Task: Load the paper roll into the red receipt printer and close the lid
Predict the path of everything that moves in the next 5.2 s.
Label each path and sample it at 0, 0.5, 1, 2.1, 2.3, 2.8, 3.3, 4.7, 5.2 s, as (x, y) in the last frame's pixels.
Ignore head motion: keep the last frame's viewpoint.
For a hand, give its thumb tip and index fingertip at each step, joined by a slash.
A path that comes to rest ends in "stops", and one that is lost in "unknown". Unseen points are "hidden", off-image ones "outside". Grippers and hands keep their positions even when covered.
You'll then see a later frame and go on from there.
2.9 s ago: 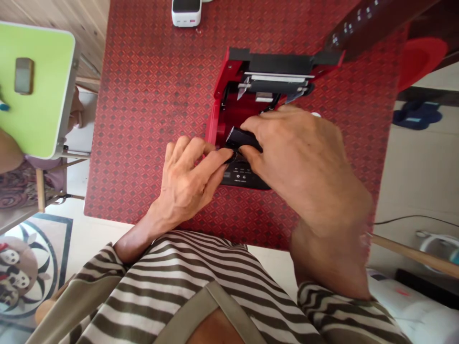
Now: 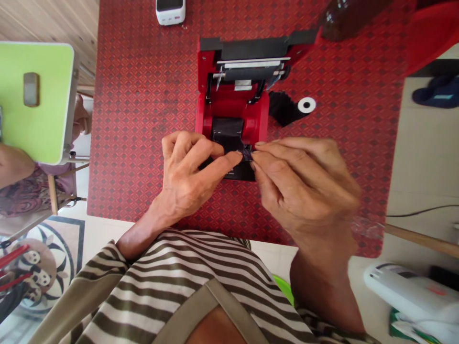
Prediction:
red receipt printer with black lid: (235, 111) (235, 111) (235, 126) (234, 128) (235, 128) (235, 129) (235, 129) (235, 104) (235, 102)
left hand: (228, 157)/(240, 156) (224, 160)/(235, 162) (222, 160)/(236, 163) (201, 138)/(187, 106) (202, 138)/(188, 108) (198, 156)/(196, 126) (197, 150)/(195, 127) (200, 163)/(193, 125) (202, 160)/(196, 126)
right hand: (252, 160)/(238, 160) (300, 82)/outside (270, 135)/(245, 127) (255, 164)/(239, 142) (259, 163)/(237, 143) (265, 179)/(281, 146) (261, 183)/(274, 153) (226, 127)/(219, 136) (227, 126)/(214, 123)

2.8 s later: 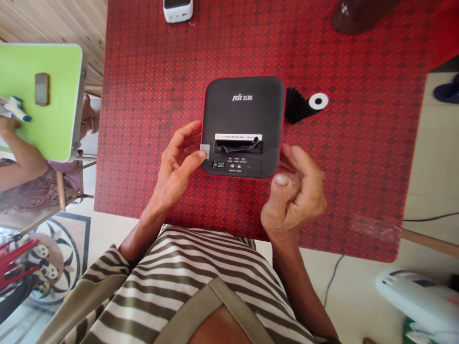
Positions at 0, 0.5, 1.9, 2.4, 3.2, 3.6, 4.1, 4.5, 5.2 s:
black paper roll with white end: hidden hidden (225, 123) (230, 120) (257, 115) (308, 151) (287, 159) stops
black paper roll with white end: (309, 106) (309, 106) (309, 106) (309, 106) (309, 106) (309, 106) (309, 106) (309, 106) (270, 114)
red receipt printer with black lid: (242, 126) (243, 126) (242, 100) (241, 98) (244, 108) (243, 110) (243, 110) (243, 109) (243, 104)
left hand: (205, 153)/(203, 123) (203, 147)/(202, 124) (207, 161)/(199, 122) (209, 157)/(202, 123) (206, 157)/(203, 124) (201, 158)/(203, 124) (201, 158)/(205, 123) (202, 159)/(204, 124) (242, 195)/(217, 112)
right hand: (274, 177)/(292, 143) (270, 181)/(284, 150) (233, 124)/(226, 133) (234, 123)/(221, 120) (252, 127)/(245, 111) (264, 155)/(278, 139) (273, 172)/(287, 147) (287, 118)/(307, 93) (260, 135)/(257, 116)

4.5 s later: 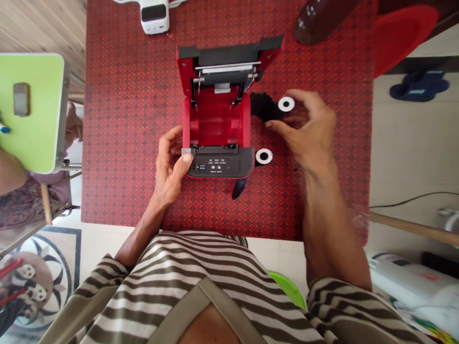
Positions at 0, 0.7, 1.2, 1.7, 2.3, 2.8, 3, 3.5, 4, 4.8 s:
black paper roll with white end: (278, 109) (240, 119) (213, 127) (210, 127) (211, 129) (212, 130) (213, 131) (212, 131) (213, 131) hidden
red receipt printer with black lid: (219, 115) (218, 110) (218, 110) (218, 110) (218, 110) (218, 110) (218, 110) (218, 110) (218, 110) (221, 128)
left hand: (185, 163)/(185, 130) (218, 194)/(192, 120) (190, 163)/(203, 146) (192, 142)/(203, 142) (196, 137)/(206, 139) (210, 152)/(217, 149) (214, 154)/(220, 155) (207, 155)/(221, 151) (206, 158)/(220, 158) (207, 157)/(220, 158)
right hand: (263, 121)/(277, 98) (235, 138)/(230, 122) (219, 132)/(211, 134) (221, 126)/(215, 129) (224, 118)/(208, 130) (226, 154)/(217, 140) (229, 153)/(207, 154) (231, 155)/(218, 169) (218, 148)/(210, 131) (232, 159)/(220, 148)

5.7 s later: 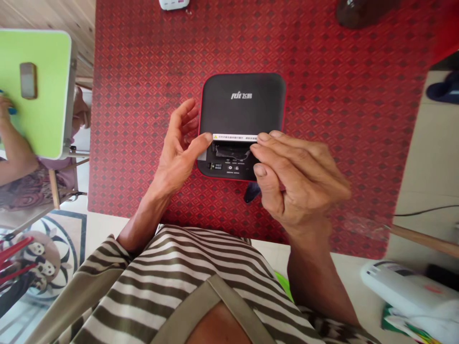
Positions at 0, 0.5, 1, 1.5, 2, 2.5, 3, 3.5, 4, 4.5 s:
black paper roll with white end: hidden hidden hidden (229, 129) (229, 129) (229, 129) (225, 121) (228, 127) (309, 106) (296, 116)
red receipt printer with black lid: (241, 124) (241, 126) (242, 126) (239, 126) (240, 109) (241, 104) (240, 100) (239, 104) (241, 110) (240, 110)
left hand: (208, 141)/(195, 102) (204, 155)/(200, 125) (206, 150)/(202, 120) (204, 146)/(200, 119) (203, 150)/(201, 122) (207, 157)/(201, 114) (206, 161)/(200, 115) (205, 159)/(200, 115) stops
right hand: (254, 166)/(239, 148) (266, 176)/(293, 144) (267, 179)/(306, 148) (268, 179)/(298, 154) (269, 177)/(291, 155) (235, 127)/(227, 127) (223, 121)/(220, 130) (238, 129)/(232, 132) (292, 116)/(306, 103) (285, 136)/(308, 111)

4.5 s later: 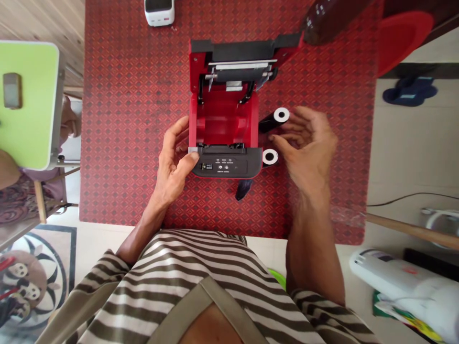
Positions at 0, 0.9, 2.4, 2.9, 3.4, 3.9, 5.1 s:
black paper roll with white end: (269, 158) (297, 146) (217, 126) (219, 129) (219, 131) hidden hidden
red receipt printer with black lid: (226, 115) (227, 116) (226, 110) (226, 113) (226, 113) (228, 128) (227, 129)
left hand: (194, 160)/(190, 120) (197, 161)/(190, 120) (197, 162)/(188, 120) (209, 155)/(224, 155) (206, 161)/(220, 162) (206, 161)/(221, 162) (195, 138)/(181, 109)
right hand: (269, 137)/(286, 115) (267, 161)/(257, 118) (226, 145)/(199, 153) (235, 157)/(217, 150) unknown

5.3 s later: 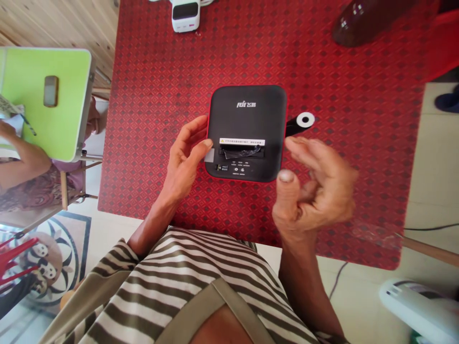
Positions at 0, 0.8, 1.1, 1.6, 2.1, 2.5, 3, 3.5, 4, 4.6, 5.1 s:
black paper roll with white end: hidden hidden hidden (236, 129) (233, 124) (238, 127) (390, 128) (285, 157) (288, 160) stops
red receipt printer with black lid: (245, 131) (244, 131) (244, 129) (246, 116) (244, 111) (245, 111) (246, 117) stops
left hand: (208, 144)/(207, 118) (204, 151)/(205, 127) (209, 152)/(205, 128) (211, 157)/(207, 129) (207, 157)/(208, 132) (206, 153)/(207, 132) (203, 152)/(204, 132) (204, 149)/(204, 131) (203, 150)/(204, 131) (201, 150)/(203, 131) (284, 206)/(275, 122)

